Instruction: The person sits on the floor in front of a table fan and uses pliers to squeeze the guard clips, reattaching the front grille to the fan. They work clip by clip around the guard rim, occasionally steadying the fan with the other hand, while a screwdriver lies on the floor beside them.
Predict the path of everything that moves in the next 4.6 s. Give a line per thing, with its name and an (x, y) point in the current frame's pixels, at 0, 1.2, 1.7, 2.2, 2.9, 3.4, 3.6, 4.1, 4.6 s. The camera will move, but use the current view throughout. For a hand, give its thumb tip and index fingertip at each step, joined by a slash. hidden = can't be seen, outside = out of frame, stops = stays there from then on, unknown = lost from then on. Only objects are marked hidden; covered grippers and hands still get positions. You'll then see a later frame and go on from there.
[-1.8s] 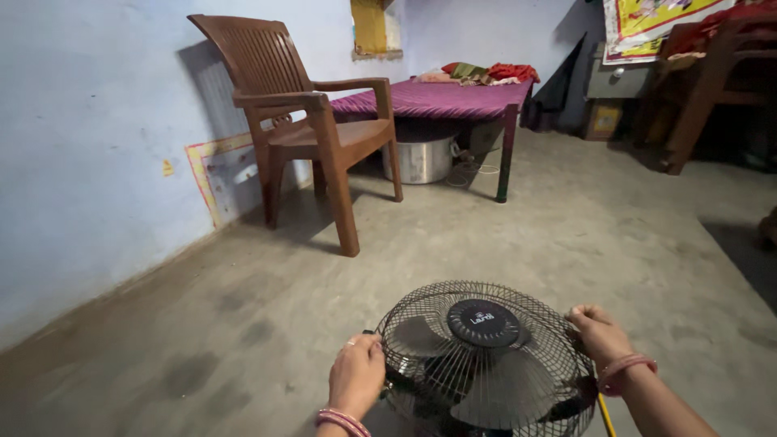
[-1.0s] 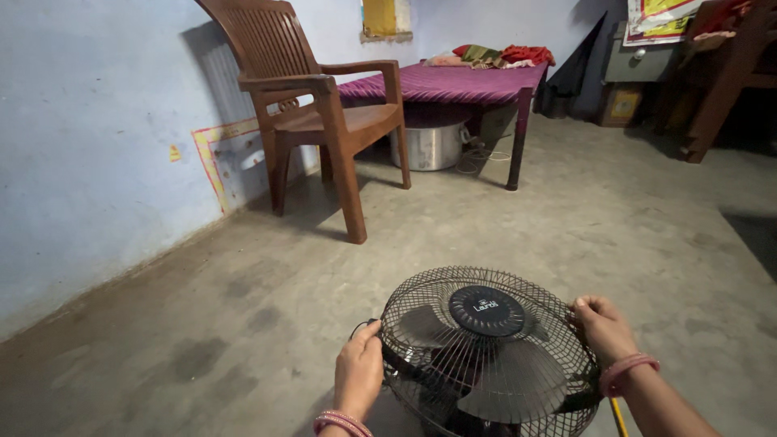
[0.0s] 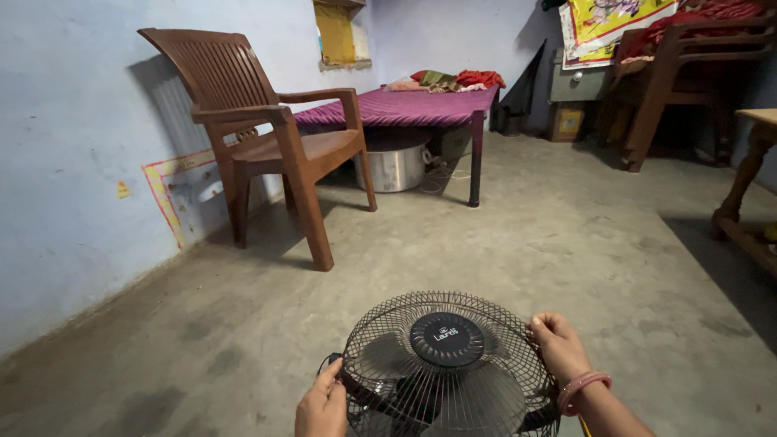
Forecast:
black table fan with wire grille: (447, 371) (450, 383) (445, 389) (451, 390) (454, 395) (454, 397) (454, 399) (453, 402) (452, 410)
left hand: (337, 381)/(336, 359) (336, 391)/(331, 375) outside outside outside outside outside outside outside
right hand: (534, 318)/(530, 322) (535, 317)/(533, 320) (536, 426)/(527, 422) outside outside outside outside outside outside

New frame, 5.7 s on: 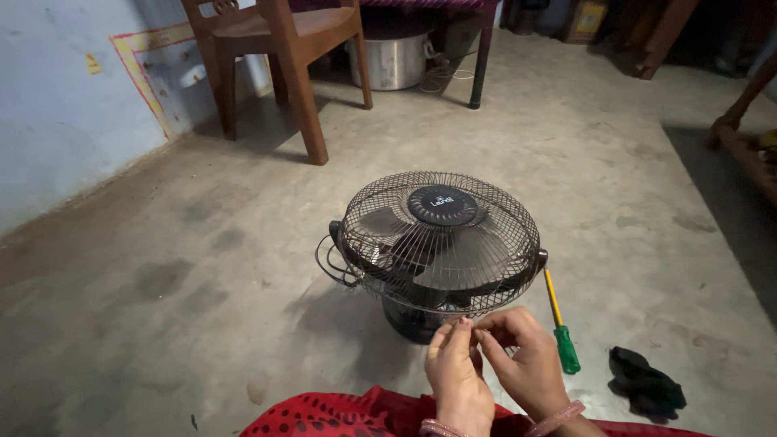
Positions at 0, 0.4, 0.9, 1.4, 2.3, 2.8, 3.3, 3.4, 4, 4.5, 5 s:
left hand: (464, 321)/(461, 320) (464, 321)/(463, 314) (462, 325)/(448, 322) (458, 320)/(438, 314) (455, 322)/(429, 319) (459, 339)/(419, 297) (453, 340)/(440, 321) (457, 333)/(455, 319) (456, 329)/(463, 324) (401, 303)/(405, 305) (406, 300)/(409, 305)
right hand: (479, 334)/(483, 324) (474, 324)/(466, 304) (480, 325)/(475, 311) (474, 328)/(467, 305) (477, 320)/(477, 322) (466, 345)/(460, 329) (477, 318)/(477, 307) (477, 315)/(475, 305) (483, 315)/(488, 307) (543, 266)/(543, 261) (545, 265)/(543, 263)

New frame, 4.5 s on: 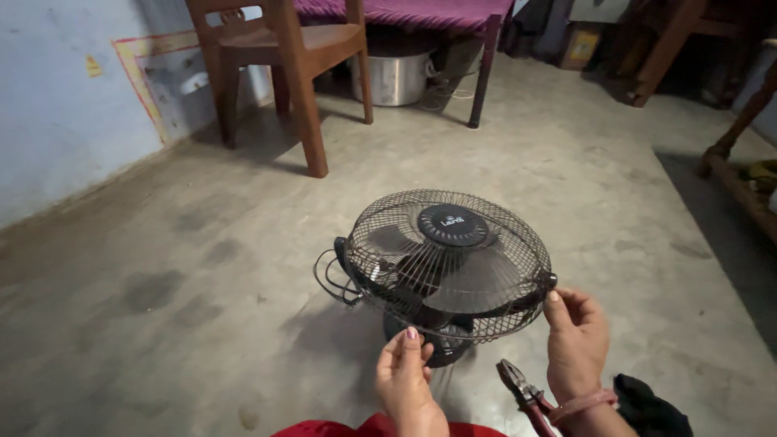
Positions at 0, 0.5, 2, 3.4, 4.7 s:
left hand: (410, 331)/(413, 333) (415, 328)/(417, 333) (459, 352)/(458, 356) (474, 351)/(483, 330) (474, 346)/(482, 337)
right hand: (556, 296)/(556, 291) (558, 295)/(555, 292) (493, 339)/(496, 327) (493, 338)/(486, 326) (487, 343)/(489, 334)

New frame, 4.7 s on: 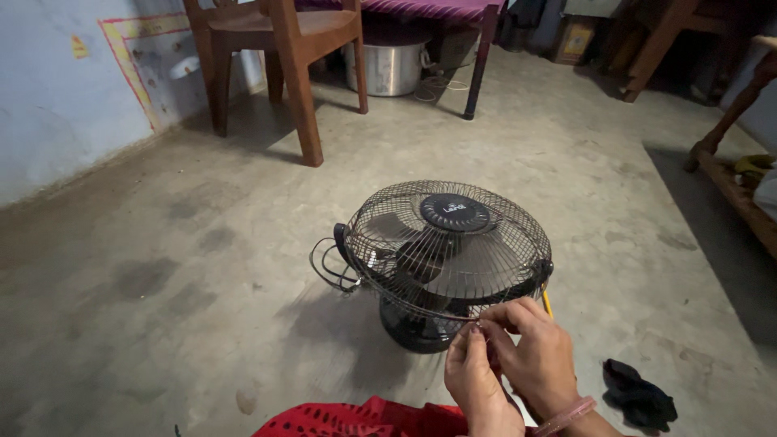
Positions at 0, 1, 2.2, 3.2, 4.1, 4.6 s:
left hand: (473, 329)/(481, 321) (479, 337)/(491, 323) (494, 347)/(490, 319) (494, 351)/(474, 335) (497, 358)/(474, 335) (477, 355)/(474, 338)
right hand: (487, 326)/(489, 316) (500, 322)/(501, 316) (503, 319)/(502, 316) (504, 318)/(497, 311) (502, 317)/(502, 311) (503, 342)/(497, 350)

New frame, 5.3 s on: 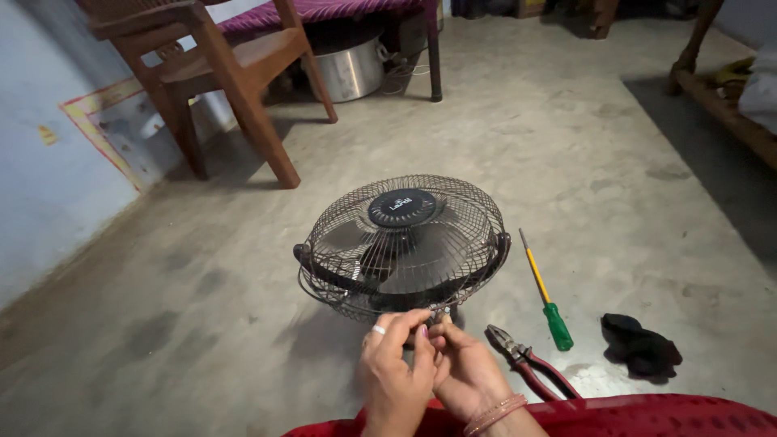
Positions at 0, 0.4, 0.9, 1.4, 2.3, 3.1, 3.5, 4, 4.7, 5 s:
left hand: (423, 333)/(425, 314) (438, 321)/(438, 299) (439, 324)/(433, 308) (443, 326)/(435, 309) (447, 316)/(440, 310) (446, 318)/(439, 313) (447, 317)/(439, 316) (440, 314)/(436, 311) (443, 318)/(428, 313) (453, 316)/(441, 318)
right hand: (443, 322)/(436, 325) (443, 318)/(438, 326) (441, 321)/(438, 322) (439, 319)/(434, 323) (444, 320)/(431, 313) (451, 317)/(444, 318) (453, 312)/(447, 312) (451, 303)/(449, 299) (440, 306)/(443, 304) (441, 323)/(445, 313)

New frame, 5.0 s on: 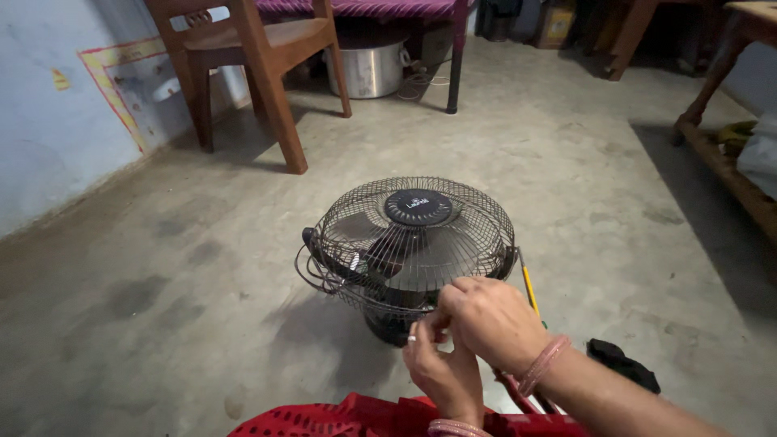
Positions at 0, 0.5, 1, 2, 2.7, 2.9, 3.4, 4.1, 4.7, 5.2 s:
left hand: (461, 318)/(448, 319) (455, 326)/(447, 317) (441, 334)/(442, 313) (451, 318)/(441, 317) (447, 321)/(439, 325) (440, 324)/(435, 329) (434, 317)/(441, 321) (442, 321)/(441, 323) (441, 322)/(435, 320) (448, 322)/(443, 311)
right hand: (450, 322)/(456, 314) (467, 325)/(464, 303) (453, 316)/(446, 327) (451, 318)/(449, 318) (469, 312)/(471, 312) (462, 324)/(464, 325) (456, 327)/(456, 321) (449, 319)/(450, 311) (453, 321)/(447, 320) (453, 319)/(442, 317)

